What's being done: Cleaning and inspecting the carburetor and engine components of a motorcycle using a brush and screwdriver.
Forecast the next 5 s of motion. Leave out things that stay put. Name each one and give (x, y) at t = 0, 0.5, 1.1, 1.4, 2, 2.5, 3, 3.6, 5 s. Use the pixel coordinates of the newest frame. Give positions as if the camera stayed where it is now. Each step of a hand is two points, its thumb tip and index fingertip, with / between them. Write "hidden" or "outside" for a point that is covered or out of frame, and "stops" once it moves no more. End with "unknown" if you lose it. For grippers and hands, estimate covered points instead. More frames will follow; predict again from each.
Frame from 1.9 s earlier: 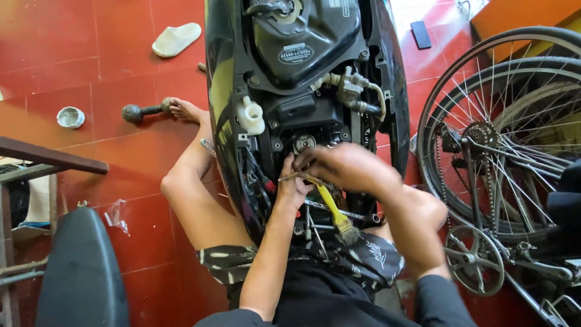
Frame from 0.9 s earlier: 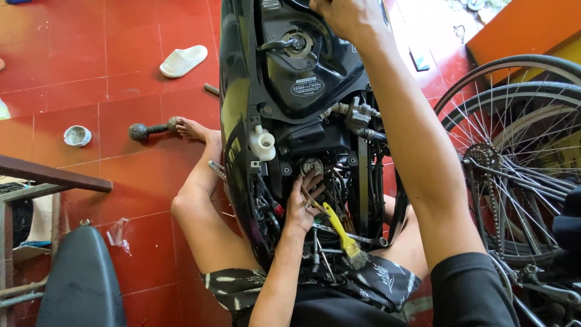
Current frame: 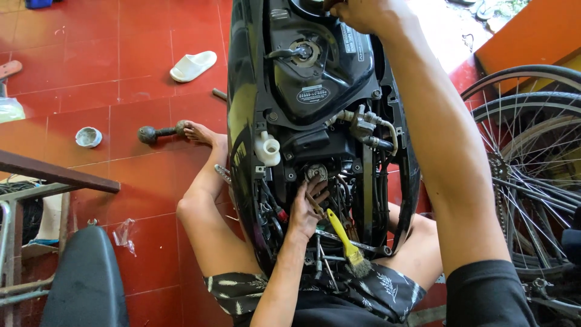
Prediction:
left hand: (304, 184)/(319, 177) (304, 184)/(319, 177) (304, 184)/(320, 178) (304, 184)/(320, 178) (304, 183)/(319, 176) (300, 182)/(313, 176) (296, 179)/(311, 174) stops
right hand: (337, 9)/(331, 7) (341, 9)/(329, 10) (346, 17)/(342, 12) (339, 12)/(324, 10) (336, 9)/(338, 6) (328, 173)/(325, 170) (324, 182)/(322, 178) stops

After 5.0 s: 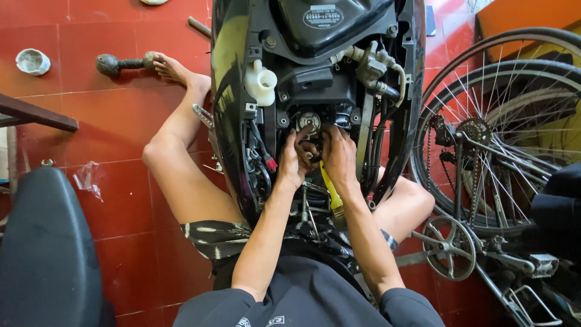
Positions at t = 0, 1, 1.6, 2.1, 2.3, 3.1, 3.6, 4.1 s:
right hand: (322, 134)/(322, 135) (320, 136)/(321, 134) (321, 135)/(321, 131) (321, 138)/(323, 134) (348, 146)/(346, 139) (329, 152)/(328, 142) (327, 142)/(326, 135) (329, 136)/(326, 135)

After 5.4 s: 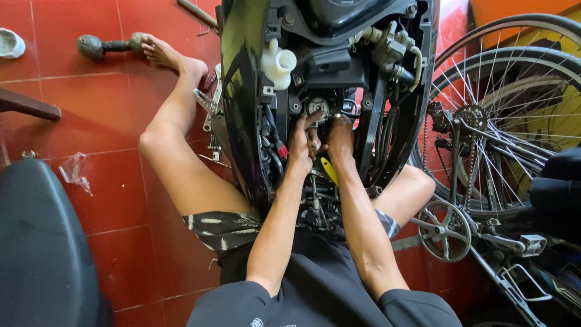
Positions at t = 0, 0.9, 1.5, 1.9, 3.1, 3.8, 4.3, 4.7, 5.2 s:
small metal bolt: hidden (340, 139) (350, 132) hidden hidden (422, 160) (419, 162) (416, 167) (381, 149)
left hand: (303, 115)/(319, 114) (303, 120)/(318, 118) (307, 119)/(319, 118) (308, 119)/(320, 119) (306, 117)/(321, 117) (307, 121)/(320, 121) (309, 120)/(320, 121) (313, 120)/(323, 121) (315, 120)/(324, 121)
right hand: (336, 124)/(333, 124) (338, 146)/(343, 137) (349, 140)/(351, 134) (340, 132)/(343, 127) (356, 127)/(352, 124) (430, 161)/(427, 157) (421, 165)/(423, 158) (418, 173)/(422, 165) (388, 159)/(385, 149)

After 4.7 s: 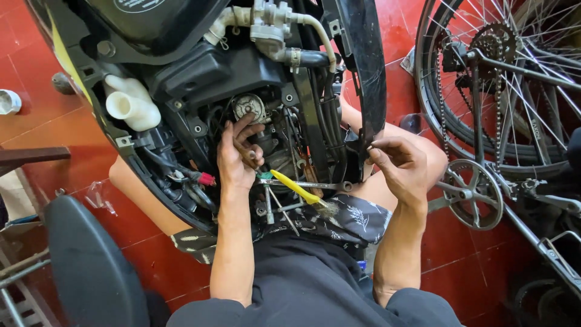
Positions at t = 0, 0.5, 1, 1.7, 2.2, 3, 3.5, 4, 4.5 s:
small metal bolt: (369, 147) (292, 149) hidden hidden hidden hidden hidden hidden hidden
left hand: (227, 121)/(250, 115) (229, 121)/(252, 114) (232, 118)/(253, 110) (232, 115)/(254, 114) stops
right hand: (373, 154)/(376, 144) (305, 159)/(295, 149) (240, 108)/(240, 108) (232, 103)/(234, 97) (238, 91)/(253, 87) (262, 78)/(266, 77) (261, 77)/(263, 76) (248, 84)/(263, 79) (253, 77)/(260, 78)

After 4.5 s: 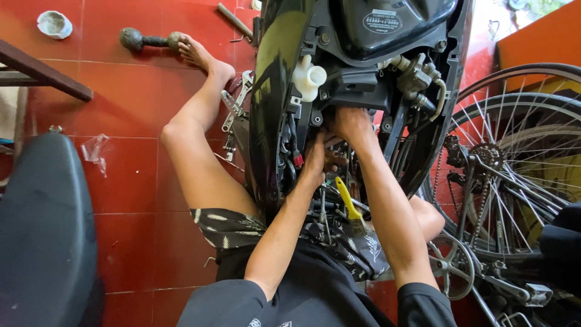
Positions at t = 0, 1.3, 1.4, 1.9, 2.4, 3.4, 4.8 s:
right hand: (336, 112)/(340, 115) (325, 115)/(335, 115) (326, 115)/(336, 114) (334, 115)/(337, 116) (331, 111)/(335, 109) (326, 121)/(338, 119) (324, 120)/(339, 115)

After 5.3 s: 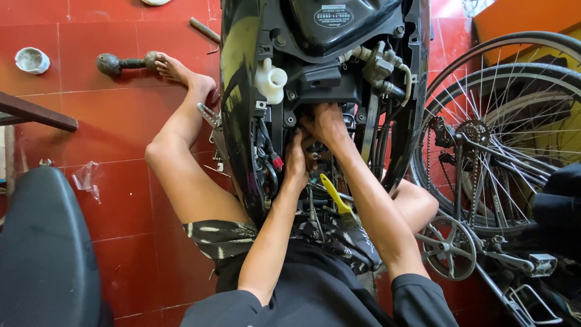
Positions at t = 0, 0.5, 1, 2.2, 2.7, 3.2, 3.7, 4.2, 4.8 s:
right hand: (305, 121)/(317, 115) (299, 118)/(314, 109) (304, 118)/(314, 113) (300, 120)/(314, 115) (299, 117)/(311, 112) (302, 116)/(316, 114) (306, 118)/(320, 117) (301, 117)/(309, 115) (355, 204)/(354, 194)

